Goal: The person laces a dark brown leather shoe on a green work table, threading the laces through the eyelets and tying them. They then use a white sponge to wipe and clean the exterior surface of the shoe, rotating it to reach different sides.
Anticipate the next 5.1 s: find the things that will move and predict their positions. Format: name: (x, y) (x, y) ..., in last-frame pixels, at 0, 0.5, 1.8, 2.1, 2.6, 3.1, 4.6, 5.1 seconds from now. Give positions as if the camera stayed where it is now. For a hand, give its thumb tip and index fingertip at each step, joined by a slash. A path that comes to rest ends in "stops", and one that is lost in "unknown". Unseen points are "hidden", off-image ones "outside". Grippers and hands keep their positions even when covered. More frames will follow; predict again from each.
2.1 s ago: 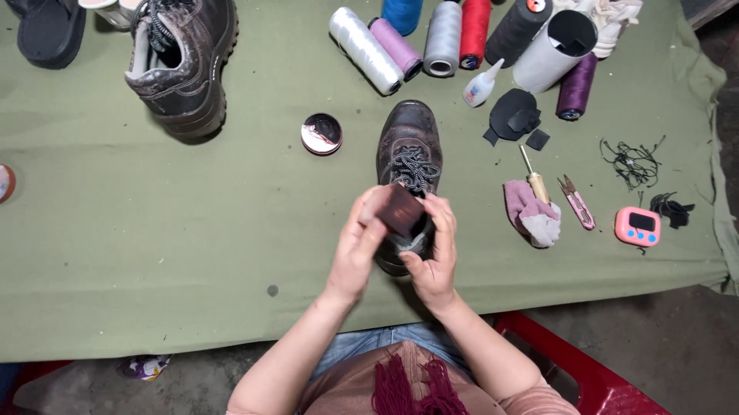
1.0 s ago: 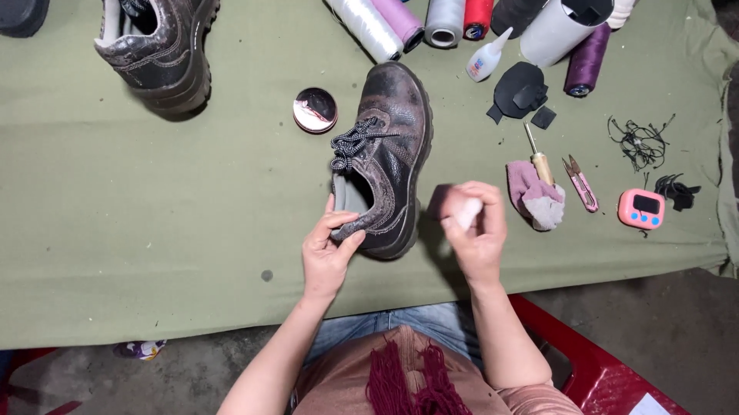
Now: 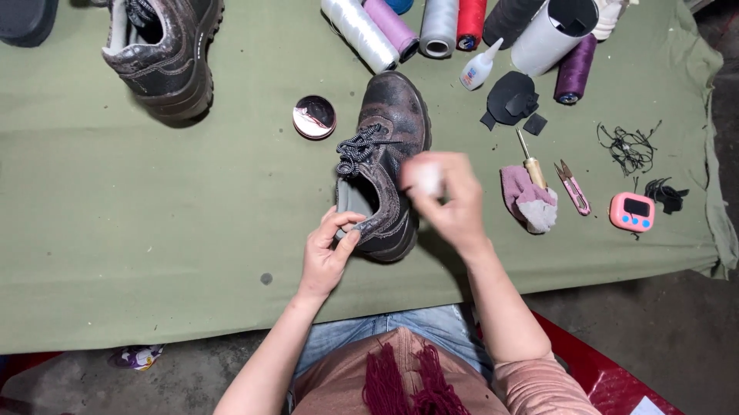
dark brown leather shoe: (383, 167) (400, 168) (390, 181) (392, 183) (394, 186) stops
white sponge with brown-stained face: (420, 178) (490, 159) (443, 69) (421, 124) (414, 116) (407, 116) (400, 103) (364, 131)
left hand: (359, 230)/(363, 219) (408, 250)/(402, 223) (398, 263)/(379, 256) (401, 270)/(362, 234) (403, 273)/(368, 237) (403, 273)/(366, 239) stops
right hand: (408, 185)/(417, 166) (478, 167)/(500, 140) (444, 74)/(441, 49) (416, 135)/(420, 109) (416, 122)/(407, 110) (403, 120)/(402, 110) (393, 116)/(399, 92) (371, 138)/(364, 125)

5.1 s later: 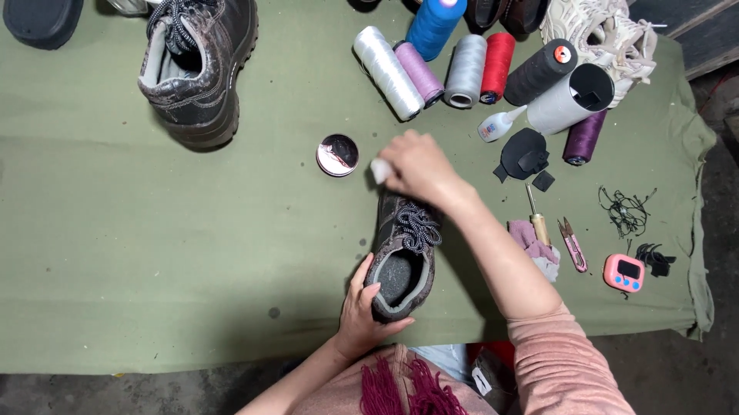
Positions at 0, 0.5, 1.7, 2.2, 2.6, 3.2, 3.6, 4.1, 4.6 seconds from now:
dark brown leather shoe: (408, 234) (407, 233) (408, 233) (408, 233) (407, 234) (407, 232) (408, 237) (406, 239) (389, 229)
white sponge with brown-stained face: (382, 171) (442, 163) (451, 169) (437, 170) (439, 145) (460, 187) (370, 150) (374, 136) (444, 211)
left hand: (414, 317)/(378, 287) (413, 317)/(376, 288) (414, 319)/(377, 287) (413, 318)/(377, 289) (413, 318)/(378, 289) (411, 318)/(376, 288) (414, 319)/(378, 287) (414, 319)/(378, 290) (390, 312)/(339, 281)
right hand: (388, 178)/(382, 164) (427, 172)/(442, 152) (448, 179)/(452, 159) (426, 182)/(431, 155) (429, 154)/(434, 134) (453, 195)/(465, 174) (366, 164)/(360, 137) (371, 150)/(367, 121) (434, 219)/(449, 192)

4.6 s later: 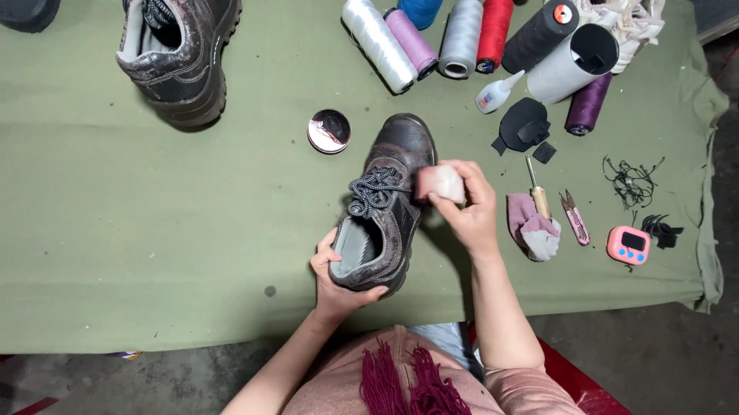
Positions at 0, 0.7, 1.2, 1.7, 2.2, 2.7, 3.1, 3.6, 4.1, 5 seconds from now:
dark brown leather shoe: (385, 205) (383, 206) (383, 203) (380, 202) (380, 207) (376, 218) (378, 208) stops
white sponge with brown-stained face: (440, 184) (440, 134) (450, 157) (413, 213) (417, 137) (340, 115) (440, 123) (417, 178) (427, 184) (413, 198)
left hand: (387, 288)/(335, 259) (385, 290)/(334, 260) (385, 288)/(334, 259) (384, 288)/(333, 258) (378, 290)/(332, 258) (377, 292)/(337, 261) (370, 290)/(333, 264) stops
right hand: (430, 193)/(444, 164) (429, 143)/(446, 113) (437, 167)/(452, 136) (399, 225)/(405, 194) (404, 155)/(422, 110) (340, 131)/(332, 100) (432, 136)/(451, 99) (409, 186)/(411, 158) (410, 196)/(430, 163) (402, 208)/(414, 180)

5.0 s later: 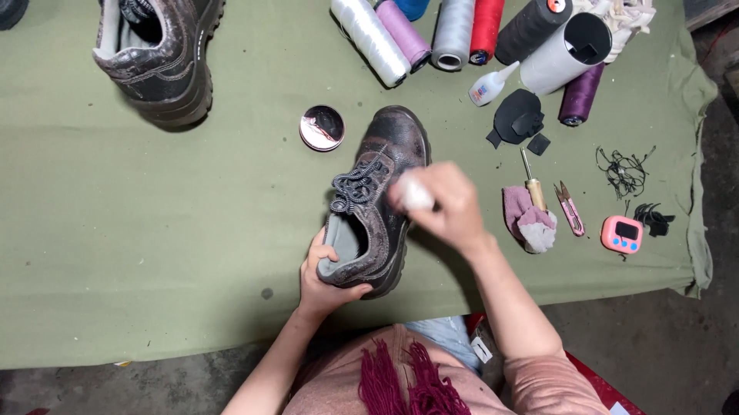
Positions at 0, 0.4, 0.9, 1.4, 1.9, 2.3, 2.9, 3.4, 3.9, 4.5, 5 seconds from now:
dark brown leather shoe: (372, 202) (373, 212) (369, 205) (367, 201) (368, 201) (372, 201) (370, 202) (393, 172) stops
white sponge with brown-stained face: (410, 194) (331, 113) (395, 108) (407, 215) (410, 189) (460, 152) (438, 170) (461, 189) (421, 169) (416, 141) (445, 178)
left hand: (369, 287)/(329, 263) (371, 288)/(331, 261) (360, 284)/(329, 259) (360, 283)/(322, 260) (363, 285)/(324, 260) (363, 286)/(325, 259) (364, 287)/(326, 260) (387, 249)/(359, 242) stops
right hand: (399, 205)/(410, 175) (340, 125)/(320, 100) (385, 121)/(392, 86) (401, 219)/(403, 205) (406, 188)/(405, 179) (447, 174)/(474, 142) (439, 174)/(440, 157) (462, 200)/(467, 175) (419, 174)/(419, 153) (415, 154)/(414, 122) (441, 188)/(442, 162)

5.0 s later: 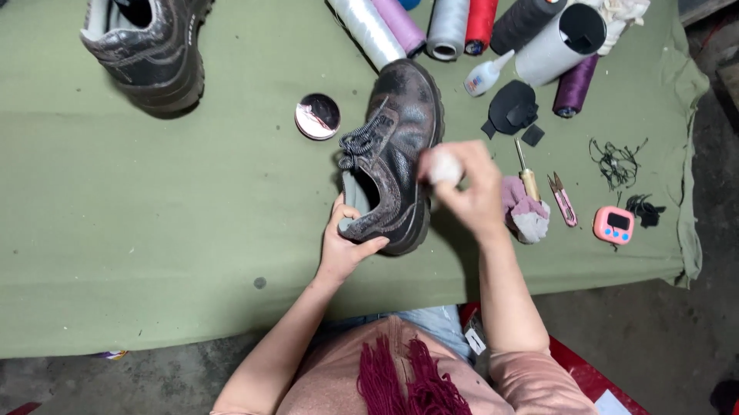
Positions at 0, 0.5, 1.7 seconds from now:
white sponge with brown-stained face: (440, 167) (428, 195) (329, 104)
left hand: (383, 241)/(353, 228) (383, 238)/(354, 225) (389, 242)/(368, 223)
right hand: (435, 178)/(437, 152) (419, 207)/(419, 183) (344, 102)/(317, 94)

